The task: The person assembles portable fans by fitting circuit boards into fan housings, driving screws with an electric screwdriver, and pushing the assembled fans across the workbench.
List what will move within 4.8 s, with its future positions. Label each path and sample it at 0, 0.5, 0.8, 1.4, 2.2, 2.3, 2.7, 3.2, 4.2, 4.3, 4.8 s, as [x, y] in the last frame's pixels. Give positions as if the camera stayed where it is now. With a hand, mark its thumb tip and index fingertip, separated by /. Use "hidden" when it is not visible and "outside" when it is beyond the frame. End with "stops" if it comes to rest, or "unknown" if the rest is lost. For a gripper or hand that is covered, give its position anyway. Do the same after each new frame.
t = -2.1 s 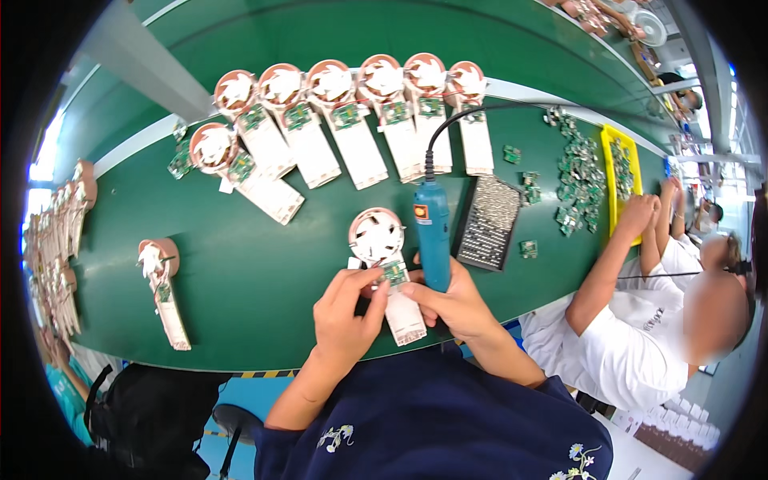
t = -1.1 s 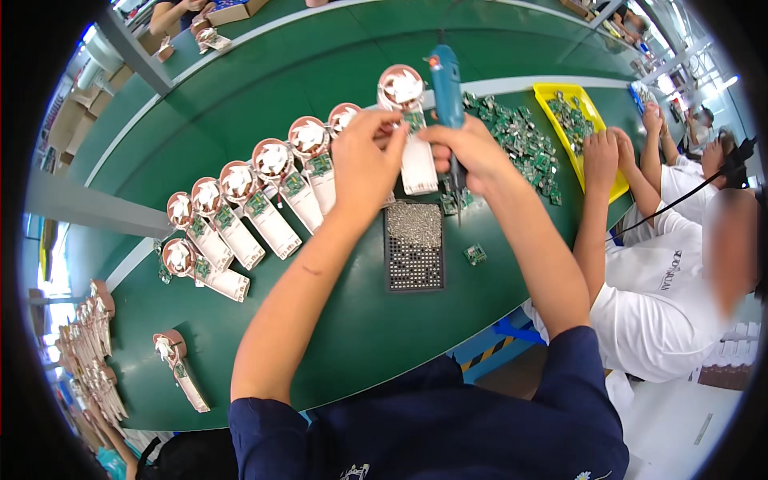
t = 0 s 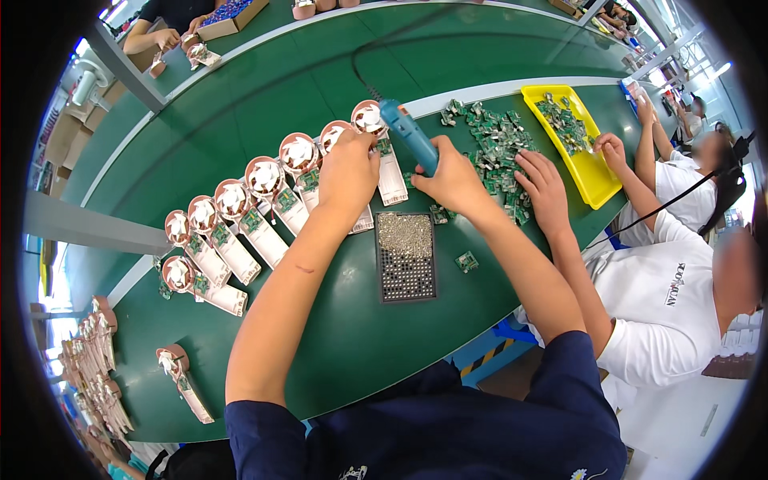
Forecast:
teal electric screwdriver: [412, 139] [475, 154] [516, 228] [451, 242] [521, 285] [520, 264] [505, 240] [496, 235] [488, 287] [465, 326] [412, 348]
pink portable fan with circuit board: [182, 382] [182, 382] [182, 382] [193, 373] [336, 344] [354, 327] [358, 315] [357, 314] stops
left hand: [374, 152]/[371, 143] [369, 193]/[368, 166] [219, 346]/[204, 336] [187, 379]/[176, 370] [329, 352]/[307, 342] [347, 336]/[325, 327] [353, 318]/[332, 311] [353, 319]/[330, 311] [353, 315]/[308, 283] stops
right hand: [416, 178]/[430, 148] [459, 185]/[450, 188] [508, 231]/[500, 222] [443, 262]/[436, 248] [568, 314]/[507, 233] [565, 299]/[497, 208] [548, 279]/[475, 193] [530, 273]/[456, 192] [545, 319]/[481, 236] [514, 341]/[462, 279] [446, 370]/[393, 311]

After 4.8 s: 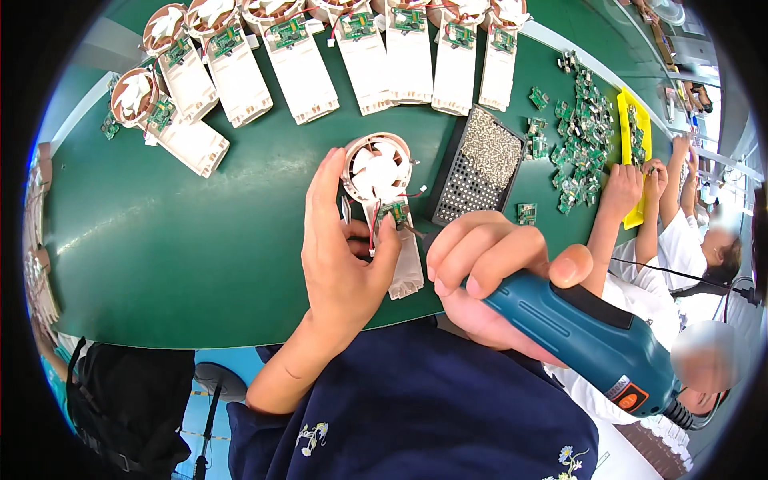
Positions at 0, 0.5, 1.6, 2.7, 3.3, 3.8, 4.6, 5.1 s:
teal electric screwdriver: [560, 330] [595, 337] [393, 195] [422, 205] [417, 210] [417, 219] [351, 138] [396, 179]
pink portable fan with circuit board: [391, 214] [394, 218] [362, 228] [374, 235] [366, 232] [368, 240] [157, 49] [160, 50]
left hand: [382, 220]/[338, 152] [387, 223]/[343, 156] [339, 235]/[336, 199] [382, 225]/[393, 213] [360, 219]/[348, 217] [348, 230]/[339, 230] [147, 50]/[143, 60] [130, 99]/[117, 70]
right hand: [578, 365]/[577, 274] [612, 371]/[620, 279] [360, 235]/[383, 204] [375, 244]/[396, 216] [376, 252]/[396, 225] [377, 261]/[396, 231] [301, 178]/[318, 150] [357, 208]/[365, 179]

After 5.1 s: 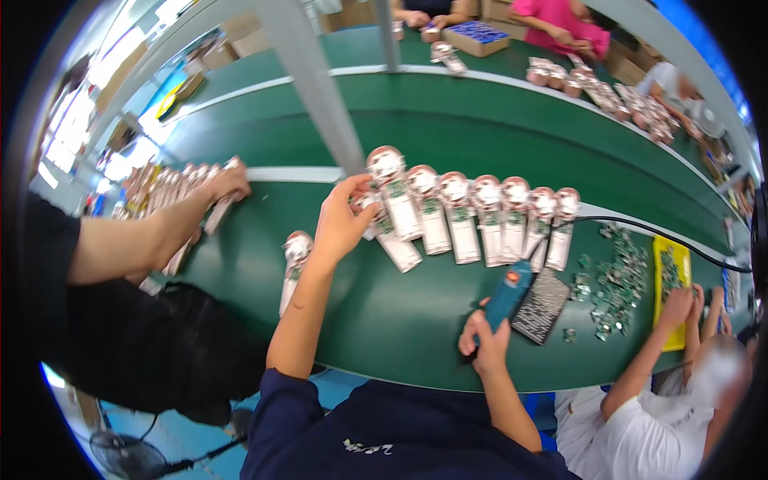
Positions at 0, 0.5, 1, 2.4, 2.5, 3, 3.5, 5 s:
teal electric screwdriver: [500, 305] [512, 305] [505, 310] [612, 317] [611, 319] [611, 345] [569, 348] [509, 346]
pink portable fan with circuit board: [294, 269] [300, 270] [307, 276] [488, 322] [489, 322] [492, 322] [491, 322] [472, 353]
left hand: [373, 203]/[367, 179] [299, 274]/[290, 254] [303, 275]/[298, 265] [483, 328]/[471, 326] [484, 329]/[471, 326] [488, 326]/[474, 325] [490, 327]/[475, 327] [471, 359]/[487, 345]
right hand: [477, 315]/[483, 302] [496, 311]/[494, 299] [498, 321]/[486, 308] [619, 351]/[604, 284] [617, 353]/[601, 285] [635, 377]/[625, 304] [573, 371]/[561, 321] [476, 362]/[490, 350]

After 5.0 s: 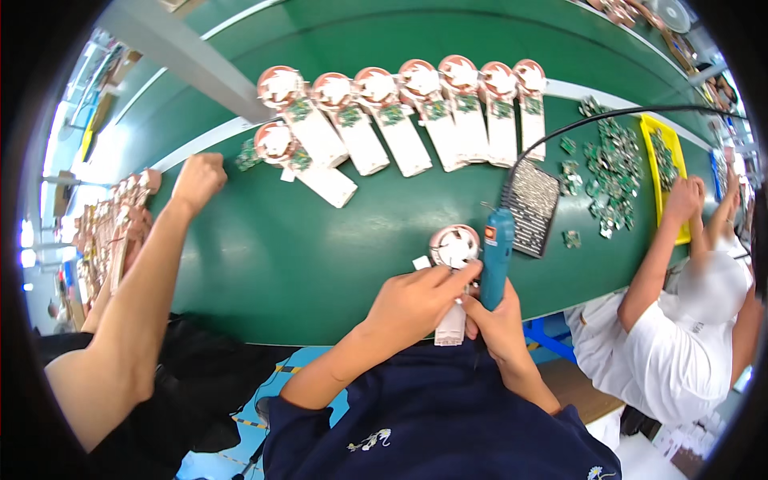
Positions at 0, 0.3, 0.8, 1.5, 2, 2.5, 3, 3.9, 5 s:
teal electric screwdriver: [496, 264] [497, 264] [499, 268] [472, 232] [432, 142] [417, 117] [425, 106] [558, 229] [599, 197]
pink portable fan with circuit board: [452, 286] [454, 285] [455, 288] [430, 264] [394, 187] [381, 149] [381, 131] [309, 261] [346, 270]
left hand: [453, 293]/[467, 271] [460, 292]/[466, 278] [449, 279]/[442, 276] [413, 255]/[403, 256] [368, 170]/[360, 174] [356, 131]/[348, 137] [358, 110]/[348, 114] [288, 255]/[281, 259] [328, 259]/[322, 264]
right hand: [461, 294]/[474, 274] [461, 295]/[473, 273] [462, 302]/[480, 275] [437, 280]/[452, 246] [403, 205]/[407, 173] [388, 164]/[395, 143] [391, 148]/[404, 128] [547, 248]/[568, 238] [606, 193]/[593, 187]

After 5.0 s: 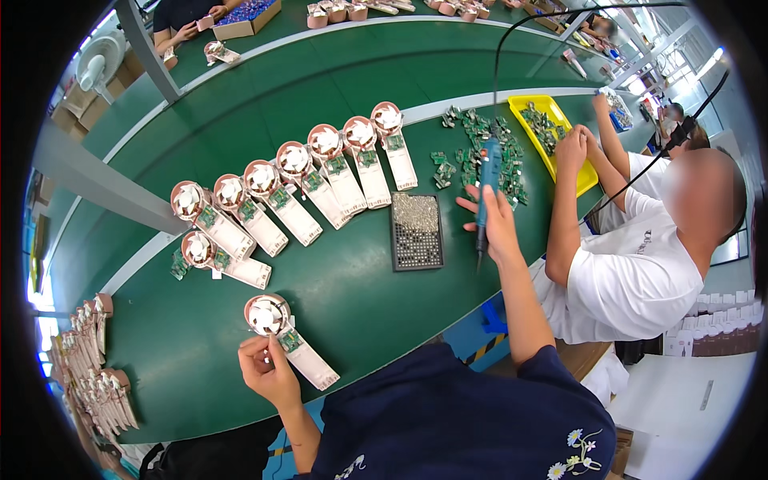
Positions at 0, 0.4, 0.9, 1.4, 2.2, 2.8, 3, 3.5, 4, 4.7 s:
teal electric screwdriver: [487, 192] [476, 225] [484, 250] stops
pink portable fan with circuit board: [395, 143] [395, 143] [395, 143] [395, 143] [391, 131] [402, 126] [397, 81] [300, 10] [285, 35] [286, 35]
pink portable fan with circuit board: [289, 341] [299, 331] [299, 325] [297, 323] [295, 323] [290, 330] [266, 282] [243, 51] [247, 52] [251, 53]
pink portable fan with circuit board: [367, 160] [367, 160] [367, 160] [367, 160] [368, 145] [380, 138] [369, 93] [278, 16] [266, 39] [271, 41]
left hand: [272, 336]/[268, 343] [285, 328]/[279, 331] [288, 325]/[282, 328] [291, 322]/[285, 326] [291, 319]/[285, 323] [287, 321]/[281, 325] [261, 272]/[254, 276] [231, 44]/[227, 46] [237, 49]/[233, 50] [265, 66]/[248, 53]
right hand: [489, 188]/[478, 186] [470, 237]/[489, 230] [384, 166]/[394, 134] [376, 179]/[382, 141] [388, 169]/[378, 138] [401, 155]/[386, 130] [392, 110]/[379, 84] [288, 24]/[283, 15] [271, 43]/[270, 35] [268, 67]/[278, 43]

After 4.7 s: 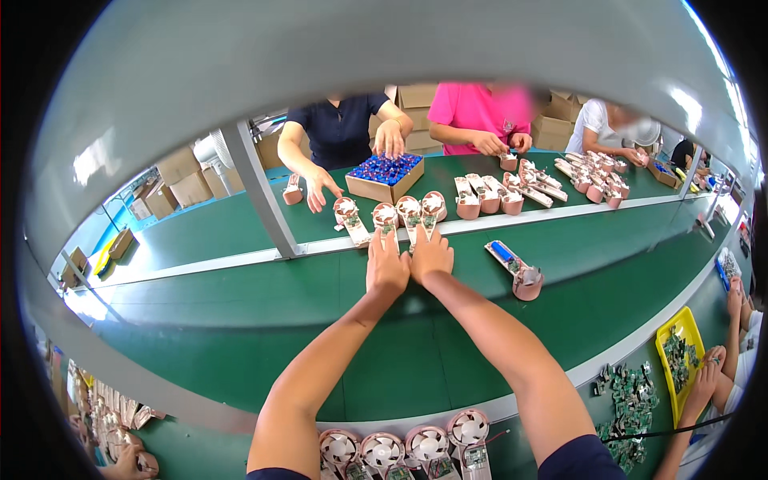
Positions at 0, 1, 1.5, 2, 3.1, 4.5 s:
pink portable fan with circuit board: [474, 456] [474, 456] [470, 450] [472, 447] [490, 440] [481, 285]
pink portable fan with circuit board: [439, 468] [439, 468] [439, 468] [441, 464] [465, 455] [447, 287]
pink portable fan with circuit board: [390, 470] [390, 470] [393, 464] [392, 459] [405, 441] [361, 284]
pink portable fan with circuit board: [352, 469] [352, 469] [358, 463] [356, 459] [371, 447] [323, 293]
left hand: [402, 254]/[383, 229] [401, 398]/[367, 364] [423, 459]/[404, 435] [415, 456]/[396, 434] [424, 449]/[408, 422] [354, 305]/[357, 275]
right hand: [405, 253]/[419, 224] [459, 402]/[487, 356] [442, 450]/[474, 403] [454, 446]/[469, 416] [472, 440]/[463, 416] [452, 288]/[445, 257]

